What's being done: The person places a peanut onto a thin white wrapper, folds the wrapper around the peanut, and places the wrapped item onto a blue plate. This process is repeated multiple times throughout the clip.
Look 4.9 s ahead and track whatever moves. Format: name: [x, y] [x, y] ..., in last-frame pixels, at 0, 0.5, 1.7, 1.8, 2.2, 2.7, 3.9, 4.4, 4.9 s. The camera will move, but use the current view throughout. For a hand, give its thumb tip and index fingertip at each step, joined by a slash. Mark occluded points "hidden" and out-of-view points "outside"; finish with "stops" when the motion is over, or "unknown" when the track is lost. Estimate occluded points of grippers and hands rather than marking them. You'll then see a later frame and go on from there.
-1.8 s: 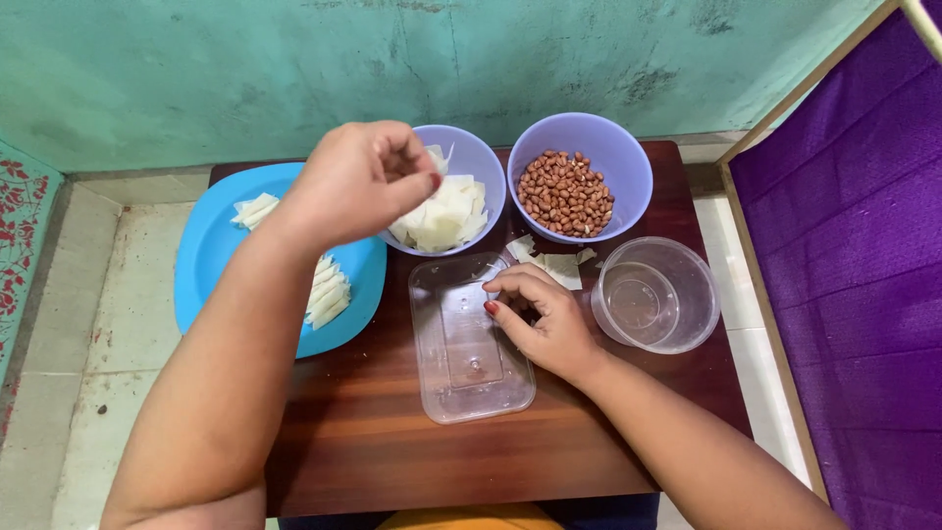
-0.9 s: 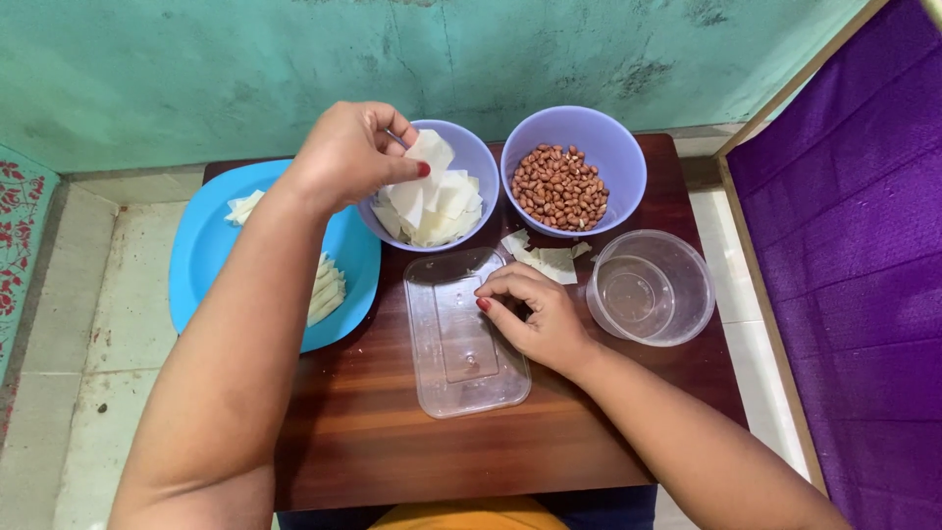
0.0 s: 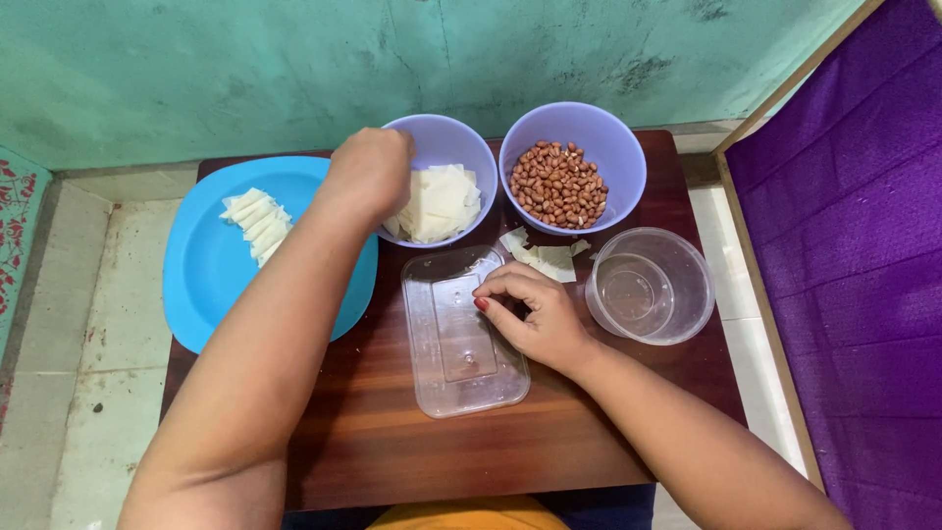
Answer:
thin white square wrapper: [426, 168] [427, 176] [457, 328] [459, 326] [461, 329] [461, 328] [461, 341] stops
left hand: [397, 178]/[403, 164] [401, 172]/[414, 166] [448, 352]/[446, 340] [442, 349]/[440, 339] [454, 368]/[454, 347] [454, 370]/[448, 334] [452, 386]/[449, 344] [447, 353]/[446, 333] [455, 361]/[455, 348]
right hand: [477, 299]/[475, 298] [476, 299]/[473, 300] [466, 342]/[477, 331] [467, 338]/[476, 328] [475, 336]/[460, 325] [484, 315]/[470, 305] [475, 335]/[477, 330] [479, 322]/[473, 315] [596, 213]/[590, 205]

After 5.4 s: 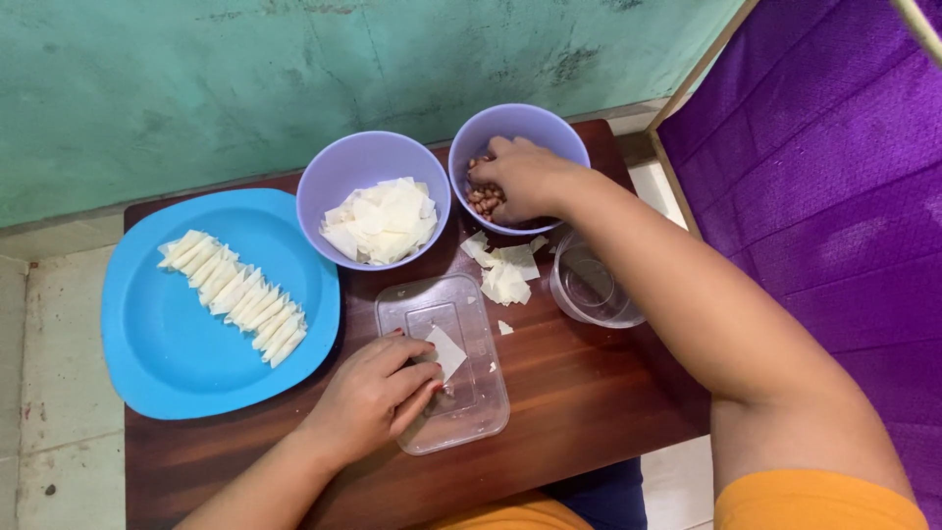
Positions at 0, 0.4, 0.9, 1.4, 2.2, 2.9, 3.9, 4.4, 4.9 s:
right hand: [497, 217]/[477, 188] [539, 172]/[520, 175] [546, 168]/[520, 175] [546, 148]/[517, 141] [557, 178]/[525, 186] [551, 163]/[513, 165] [566, 169]/[531, 187] [558, 177]/[527, 193] [574, 191]/[535, 204]

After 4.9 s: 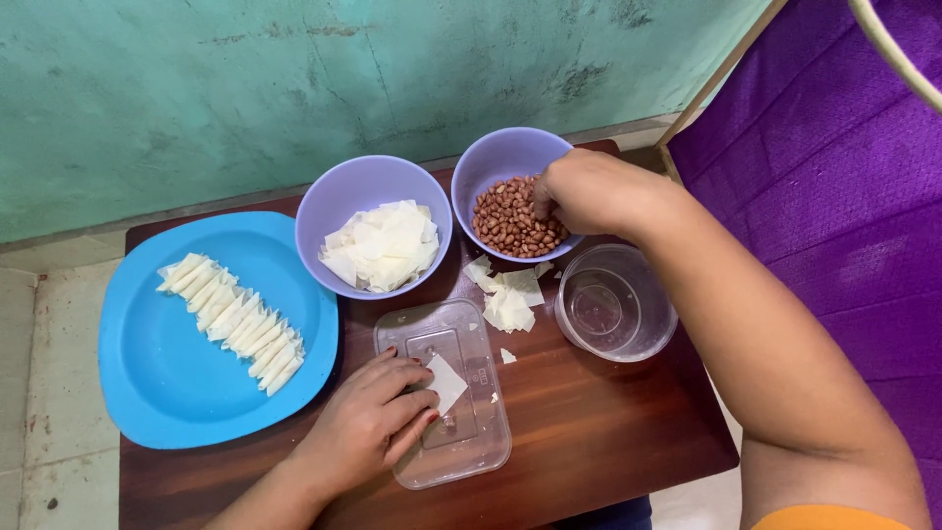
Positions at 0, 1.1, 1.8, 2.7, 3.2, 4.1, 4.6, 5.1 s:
thin white square wrapper: [446, 383] [438, 347] [425, 333] [424, 336] [422, 331] [423, 345] stops
left hand: [435, 414]/[436, 402] [430, 381]/[434, 360] [427, 373]/[422, 368] [425, 368]/[419, 366] [428, 365]/[423, 362] stops
right hand: [582, 210]/[541, 222] [477, 353]/[458, 352] [433, 364]/[409, 351] [442, 370]/[409, 358] [442, 356]/[400, 339] [441, 352]/[398, 332] [443, 353]/[401, 323] [449, 354]/[398, 324]

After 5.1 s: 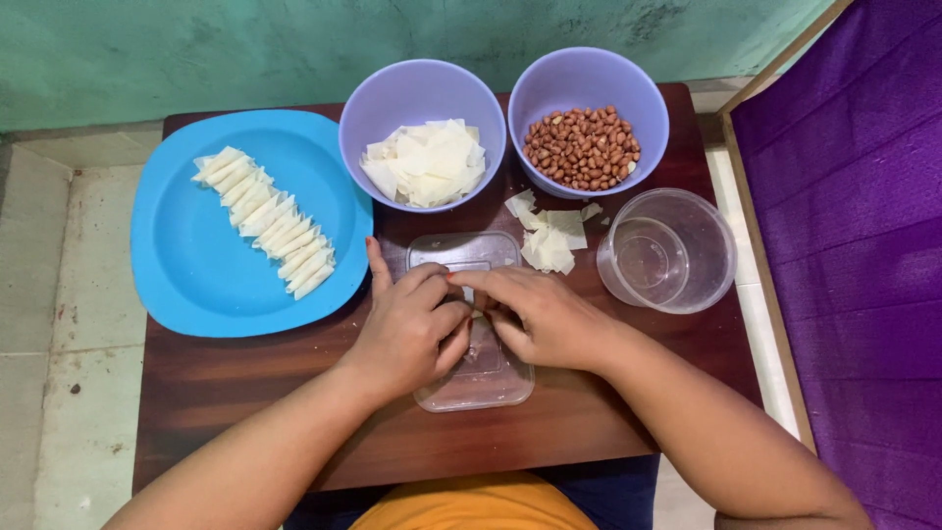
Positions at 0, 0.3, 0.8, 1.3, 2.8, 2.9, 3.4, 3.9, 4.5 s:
right hand: [494, 315]/[447, 275] [487, 319]/[447, 279] [494, 313]/[452, 273] [499, 306]/[454, 277] [500, 296]/[454, 265] [501, 295]/[454, 263] [496, 310]/[452, 267] [494, 319]/[450, 273] [483, 311]/[448, 265]

